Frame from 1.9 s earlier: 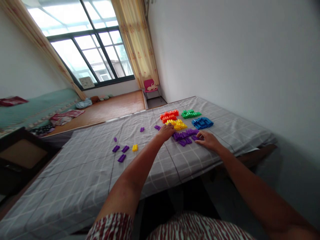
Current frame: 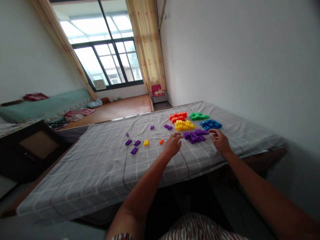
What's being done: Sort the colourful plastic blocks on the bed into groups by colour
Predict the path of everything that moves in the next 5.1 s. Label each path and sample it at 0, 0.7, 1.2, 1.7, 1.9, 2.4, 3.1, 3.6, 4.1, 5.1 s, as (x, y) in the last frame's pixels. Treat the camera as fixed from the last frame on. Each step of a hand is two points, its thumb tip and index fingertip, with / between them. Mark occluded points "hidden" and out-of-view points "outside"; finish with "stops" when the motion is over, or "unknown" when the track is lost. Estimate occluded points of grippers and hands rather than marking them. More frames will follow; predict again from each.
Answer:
purple block: (138, 143) (138, 143) (139, 142) (139, 144) (138, 142) (189, 133) hidden hidden hidden hidden
purple block: (166, 126) (166, 126) (166, 126) (166, 126) (166, 126) (166, 126) (166, 126) (166, 126) (166, 126) (157, 139)
purple block: (170, 127) (167, 130) (166, 132) (166, 138) (173, 135) (208, 134) (207, 135) hidden hidden hidden
left hand: (179, 141)/(184, 138) (127, 143)/(130, 141) (140, 144)/(141, 141) (141, 145)/(140, 143) (138, 144)/(139, 140) (189, 137)/(191, 132) (197, 135)/(198, 130) (139, 136)/(140, 133) (123, 145)/(126, 140) (127, 146)/(129, 143)

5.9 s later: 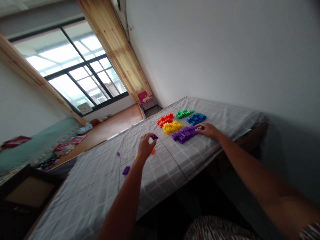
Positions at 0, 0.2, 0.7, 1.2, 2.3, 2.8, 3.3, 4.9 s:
purple block: (154, 137) (176, 132) hidden hidden hidden hidden hidden hidden
small purple block: (142, 139) (142, 139) (142, 139) (142, 139) (142, 139) (142, 139) (142, 139) (150, 143)
yellow block: (137, 156) (137, 156) (137, 156) (137, 156) (137, 150) (167, 126) hidden hidden
small orange block: (153, 151) (153, 151) (153, 151) (153, 151) (155, 147) (155, 146) (156, 145) (154, 146)
left hand: (155, 140)/(156, 136) (177, 135)/(177, 131) (181, 131)/(181, 130) (129, 157)/(131, 155) (140, 153)/(140, 149) (169, 129)/(170, 125) (128, 146)/(129, 143) (126, 161)/(125, 157)
right hand: (196, 131)/(196, 128) (198, 127)/(197, 127) (200, 126)/(198, 127) (204, 126)/(202, 124) (152, 151)/(151, 148) (153, 151)/(150, 149) (155, 148)/(154, 144) (152, 145)/(150, 144)

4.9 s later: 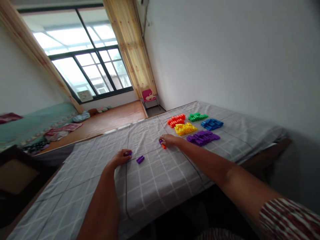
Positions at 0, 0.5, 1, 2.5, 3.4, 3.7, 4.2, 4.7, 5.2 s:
purple block: (141, 159) (141, 159) (141, 159) (141, 159) (140, 161) (145, 154) (198, 138) hidden hidden
narrow purple block: (128, 154) (128, 155) (142, 144) (138, 150) (135, 161) (141, 154) hidden hidden hidden
small purple block: (161, 141) (167, 142) (206, 127) hidden hidden hidden hidden hidden hidden
small orange block: (164, 146) (165, 148) (205, 133) (188, 121) hidden hidden hidden hidden hidden
left hand: (133, 157)/(132, 153) (133, 157)/(131, 156) (148, 146)/(144, 144) (142, 150)/(143, 149) (139, 166)/(146, 158) (147, 157)/(147, 152) (202, 141)/(199, 136) (165, 142)/(164, 141) (159, 147)/(161, 145)
right hand: (163, 144)/(160, 143) (169, 146)/(165, 143) (205, 132)/(200, 127) (190, 124)/(189, 124) (160, 150)/(157, 150) (199, 136)/(196, 135) (222, 132)/(219, 131) (223, 132)/(220, 131) (224, 132)/(223, 131)

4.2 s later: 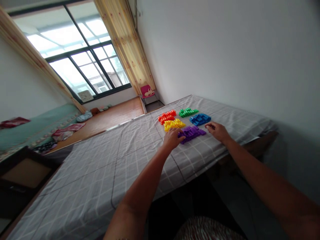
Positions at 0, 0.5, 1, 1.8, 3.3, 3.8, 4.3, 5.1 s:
bunch of purple blocks: (191, 134) (191, 134) (191, 134) (191, 134) (110, 151) (113, 152) stops
bunch of yellow blocks: (174, 125) (174, 125) (174, 125) (174, 125) (174, 125) (165, 131) (171, 127) (124, 146)
left hand: (185, 138)/(183, 133) (152, 139)/(152, 138) (147, 144)/(150, 142) (151, 142)/(151, 139) (111, 151)/(113, 147) (110, 151)/(111, 148) (164, 137)/(161, 123) (112, 149)/(114, 143)
right hand: (207, 127)/(205, 127) (208, 127)/(207, 126) (210, 127)/(210, 126) (204, 129)/(203, 124) (120, 140)/(121, 141) (158, 128)/(158, 124) (179, 130)/(173, 121) (117, 140)/(117, 136)

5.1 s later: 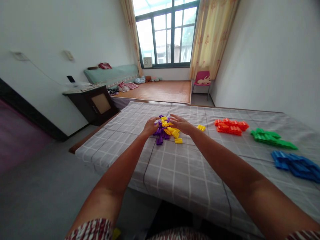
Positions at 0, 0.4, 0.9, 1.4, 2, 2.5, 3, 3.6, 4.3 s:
bunch of orange blocks: (231, 127) (231, 127) (226, 125) (202, 127) (170, 128) (168, 125) stops
bunch of blue blocks: (298, 165) (298, 165) (298, 165) (298, 165) (298, 165) (298, 165) (290, 160) (241, 147) (172, 125)
left hand: (158, 124)/(161, 119) (178, 120)/(181, 116) (218, 134)/(219, 118) (196, 130)/(199, 117) (157, 124)/(156, 119) (164, 138)/(170, 136) (267, 169)/(269, 147) (236, 156)/(234, 138) (160, 124)/(163, 117)
right hand: (170, 120)/(168, 115) (216, 119)/(215, 111) (234, 134)/(227, 119) (205, 135)/(201, 124) (173, 121)/(170, 113) (270, 144)/(265, 133) (305, 177)/(294, 149) (247, 158)/(240, 143) (172, 111)/(172, 112)

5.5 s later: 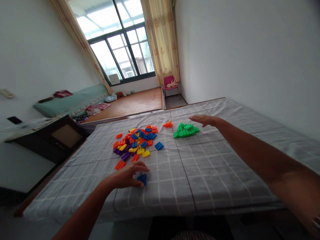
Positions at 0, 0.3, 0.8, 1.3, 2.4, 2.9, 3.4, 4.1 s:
bunch of purple blocks: (122, 153) (122, 153) (122, 153) (122, 153) (122, 148) (140, 152) (135, 151) (138, 152)
bunch of yellow blocks: (138, 151) (138, 151) (138, 151) (133, 151) (145, 147) (148, 147) (150, 151) (157, 151)
bunch of orange blocks: (136, 140) (136, 140) (136, 140) (131, 143) (123, 141) (136, 139) (140, 138) (146, 138)
bunch of blue blocks: (143, 136) (143, 136) (143, 136) (131, 147) (133, 134) (137, 137) (137, 137) (150, 136)
bunch of green blocks: (186, 131) (184, 131) (161, 139) (135, 141) (143, 136) (146, 139) (145, 138) (157, 140)
blue block: (142, 179) (144, 157) hidden hidden hidden hidden hidden hidden
left hand: (143, 185)/(150, 172) (147, 163)/(151, 153) (165, 152)/(162, 137) (127, 140)/(127, 135) (141, 141)/(137, 133) (131, 143)/(129, 137) unknown
right hand: (191, 120)/(189, 120) (194, 138)/(189, 122) (165, 145)/(158, 134) (125, 131)/(127, 132) (145, 128)/(145, 126) (154, 134)/(153, 129) (156, 130)/(155, 130) (162, 123)/(161, 127)

